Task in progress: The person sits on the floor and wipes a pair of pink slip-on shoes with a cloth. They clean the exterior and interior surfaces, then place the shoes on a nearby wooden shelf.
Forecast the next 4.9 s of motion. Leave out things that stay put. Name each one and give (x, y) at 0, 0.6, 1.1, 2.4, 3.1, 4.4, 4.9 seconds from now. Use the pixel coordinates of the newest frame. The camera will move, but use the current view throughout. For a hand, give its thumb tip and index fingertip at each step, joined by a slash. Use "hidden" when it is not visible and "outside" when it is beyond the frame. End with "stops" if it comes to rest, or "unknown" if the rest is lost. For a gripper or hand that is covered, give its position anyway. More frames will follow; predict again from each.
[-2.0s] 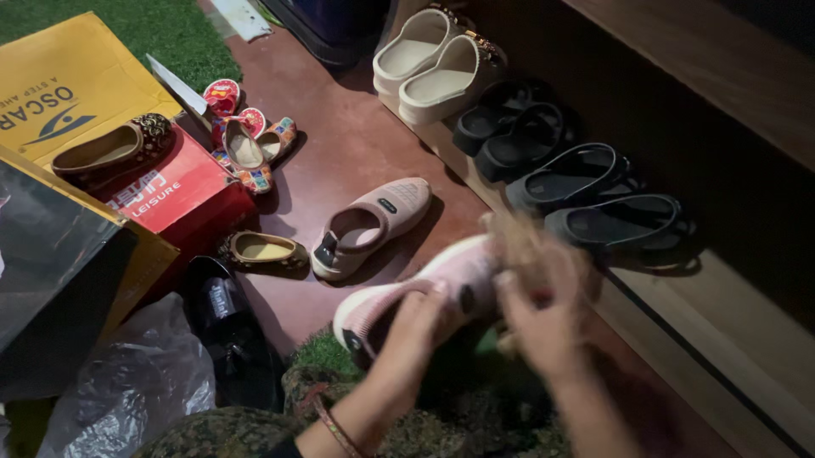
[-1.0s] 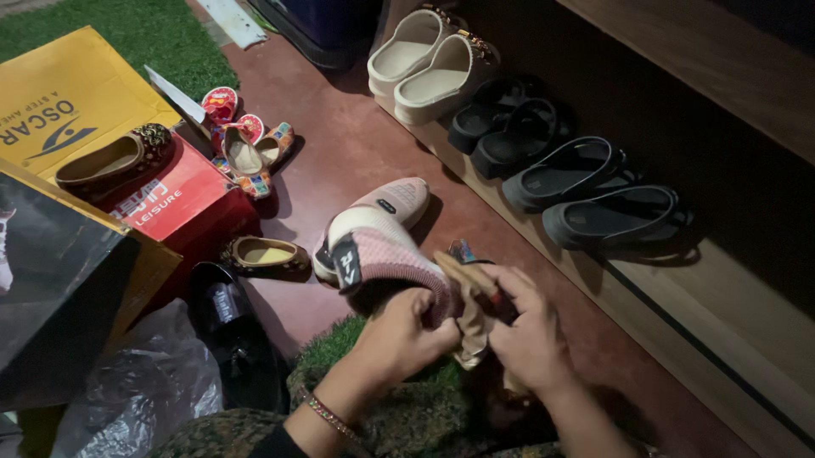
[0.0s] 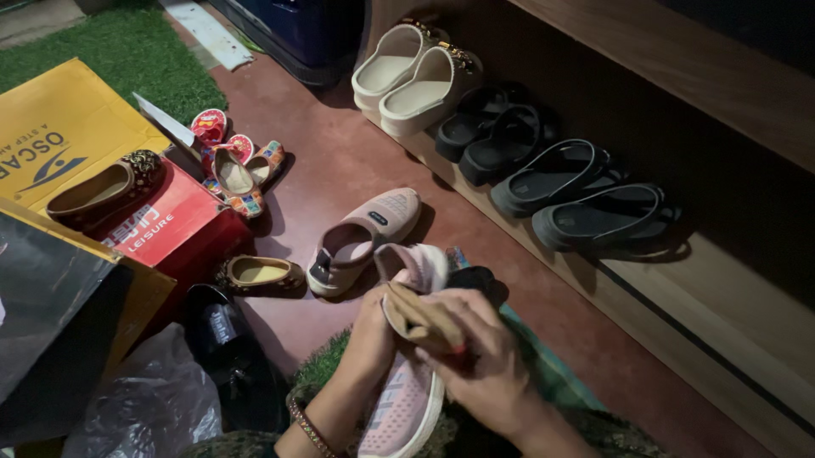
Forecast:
pink slip-on shoe: (407, 363) (433, 364) (445, 348) (415, 285) (376, 298) (447, 227) (477, 224)
brown cloth with red stripe: (427, 324) (443, 274) (443, 286) (410, 320) (430, 313) (542, 157) (608, 139)
left hand: (400, 294)/(417, 306) (446, 302)/(445, 304) (441, 397)/(427, 379) (384, 276)/(410, 278) (318, 246)/(347, 233) (471, 130)/(481, 169) (522, 168)/(517, 185)
right hand: (414, 354)/(424, 298) (430, 339)/(452, 257) (453, 321)/(456, 266) (435, 345)/(419, 293) (460, 337)/(438, 287) (537, 176)/(543, 115) (614, 139)/(613, 93)

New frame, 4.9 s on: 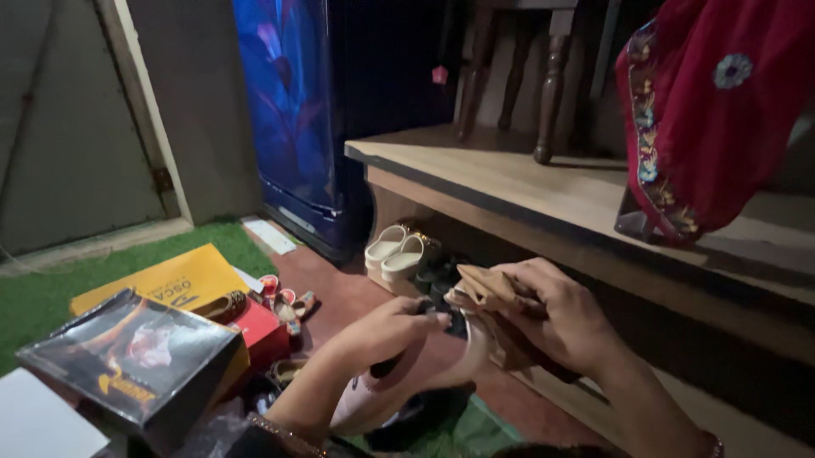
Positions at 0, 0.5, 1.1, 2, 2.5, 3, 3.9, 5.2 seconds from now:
pink slip-on shoe: (414, 366) (433, 214) (520, 170) (558, 149) (553, 161) (534, 170) (517, 165) (512, 168)
brown cloth with red stripe: (494, 303) (564, 241) (563, 186) (588, 173) (598, 188) (586, 85) (537, 111) (523, 120)
left hand: (444, 319)/(445, 331) (499, 266)/(499, 254) (554, 202)/(546, 203) (579, 167)/(572, 161) (567, 177)/(567, 164) (511, 150)/(518, 147) (492, 127)/(506, 128) (486, 113)/(492, 111)
right hand: (496, 304)/(494, 269) (579, 259)/(575, 203) (578, 216)/(586, 172) (568, 220)/(604, 158) (579, 217)/(601, 161) (619, 92)/(591, 47) (596, 141)/(557, 100) (571, 135)/(538, 102)

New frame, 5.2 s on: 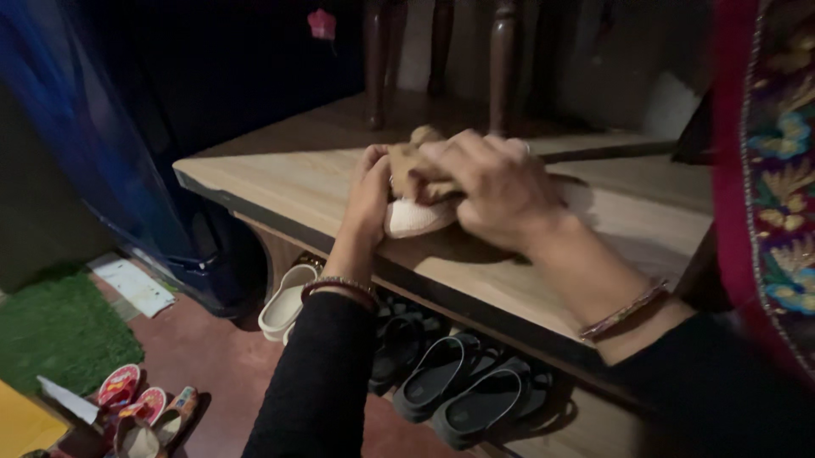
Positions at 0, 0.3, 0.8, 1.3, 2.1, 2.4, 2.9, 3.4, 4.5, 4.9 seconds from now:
pink slip-on shoe: (427, 210) (458, 209) (447, 208) (446, 202) (437, 207) (437, 210) (446, 189) (443, 199) (429, 194) (387, 203)
brown cloth with red stripe: (418, 172) (469, 134) (443, 165) (445, 155) (412, 192) (434, 162) (464, 154) (460, 171) (466, 165) (469, 154)
left hand: (391, 158)/(398, 155) (455, 201)/(400, 147) (456, 237)/(419, 192) (449, 221)/(406, 175) (442, 211)/(405, 184) (439, 208)/(401, 190) (441, 210)/(403, 194) (444, 213)/(402, 198) (469, 230)/(440, 215) (451, 215)/(423, 195)
right hand: (468, 181)/(428, 153) (506, 154)/(482, 108) (472, 180)/(445, 149) (486, 171)/(451, 141) (414, 216)/(405, 190) (451, 158)/(432, 146) (489, 147)/(457, 121) (477, 158)/(457, 147) (488, 172)/(466, 144) (489, 157)/(472, 133)

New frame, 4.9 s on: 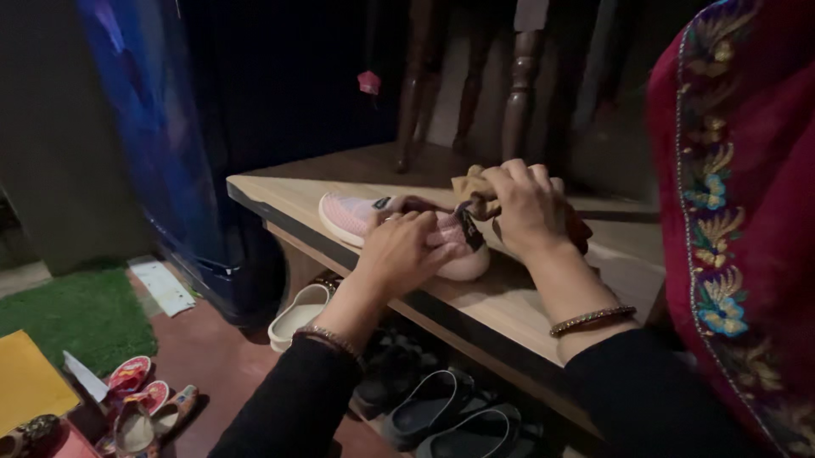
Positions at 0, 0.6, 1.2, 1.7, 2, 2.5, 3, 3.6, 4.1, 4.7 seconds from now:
pink slip-on shoe: (401, 229) (440, 224) (447, 221) (472, 197) (439, 231) (470, 210) (461, 217) (448, 226) (452, 224) (458, 213)
brown cloth with red stripe: (479, 195) (521, 180) (528, 171) (395, 220) (486, 195) (427, 239) (505, 187) (457, 225) (428, 219) (485, 193)
left hand: (457, 247)/(434, 226) (438, 251)/(404, 173) (432, 217)/(412, 221) (421, 227)/(420, 220) (432, 211)/(411, 227) (425, 200)/(392, 228) (436, 240)/(416, 199) (449, 260)/(424, 220) (448, 262)/(435, 216) (454, 271)/(431, 236)
right hand: (497, 200)/(484, 177) (532, 200)/(549, 157) (543, 178)/(552, 135) (436, 218)/(406, 205) (492, 188)/(488, 179) (444, 243)/(436, 232) (520, 199)/(519, 168) (459, 228)/(447, 190) (442, 232)/(421, 204) (504, 206)/(502, 179)

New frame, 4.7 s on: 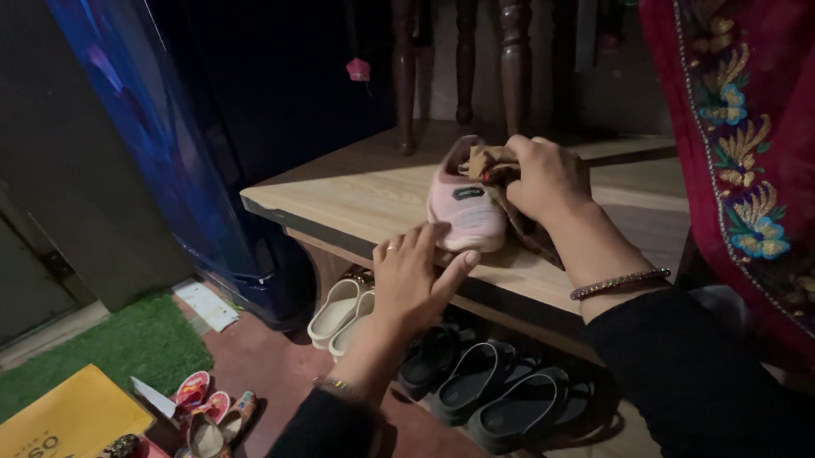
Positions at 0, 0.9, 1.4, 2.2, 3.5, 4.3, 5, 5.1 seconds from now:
pink slip-on shoe: (467, 197) (441, 222) (438, 228) (445, 220) outside outside outside outside
brown cloth with red stripe: (494, 172) (464, 170) (455, 221) (508, 179) outside outside outside outside
left hand: (472, 256)/(445, 226) (477, 185)/(455, 167) (422, 145)/(443, 181) (477, 222)/(446, 186) outside outside outside outside
right hand: (516, 182)/(510, 155) (496, 188)/(468, 162) (483, 234)/(467, 225) (518, 198)/(513, 163) outside outside outside outside

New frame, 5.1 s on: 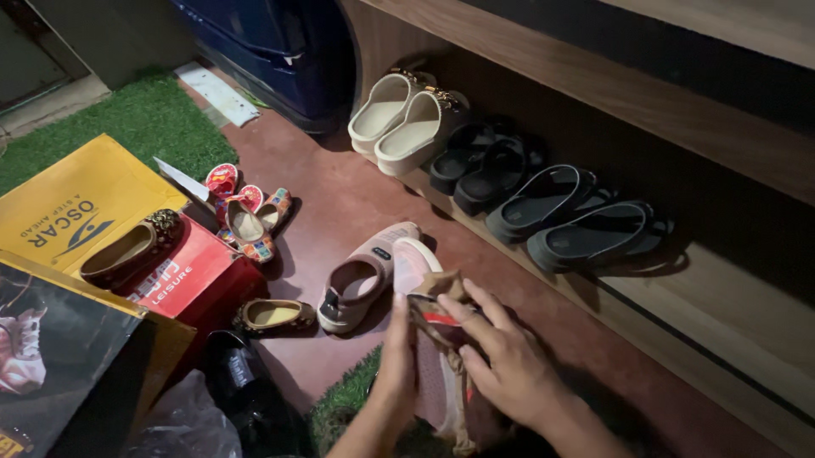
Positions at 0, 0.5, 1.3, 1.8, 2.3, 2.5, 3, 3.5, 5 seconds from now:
pink slip-on shoe: (430, 333) (422, 325) (414, 274) (444, 327) (445, 304) (420, 297) (424, 278) (449, 312) (451, 317)
brown cloth with red stripe: (446, 318) (443, 322) (441, 316) (516, 288) (457, 298) (420, 321) (513, 277) (525, 286) (521, 281)
left hand: (396, 299)/(440, 296) (388, 273)/(429, 292) (395, 283)/(425, 284) (453, 324)/(449, 334) (435, 304)/(450, 296) (376, 284)/(414, 284) (411, 291)/(419, 289) (404, 294)/(416, 312) (417, 307)/(430, 313)
right hand: (463, 351)/(440, 296) (482, 338)/(444, 300) (470, 344)/(440, 301) (530, 294)/(520, 247) (480, 341)/(460, 290) (445, 364)/(422, 320) (537, 289)/(530, 239) stops

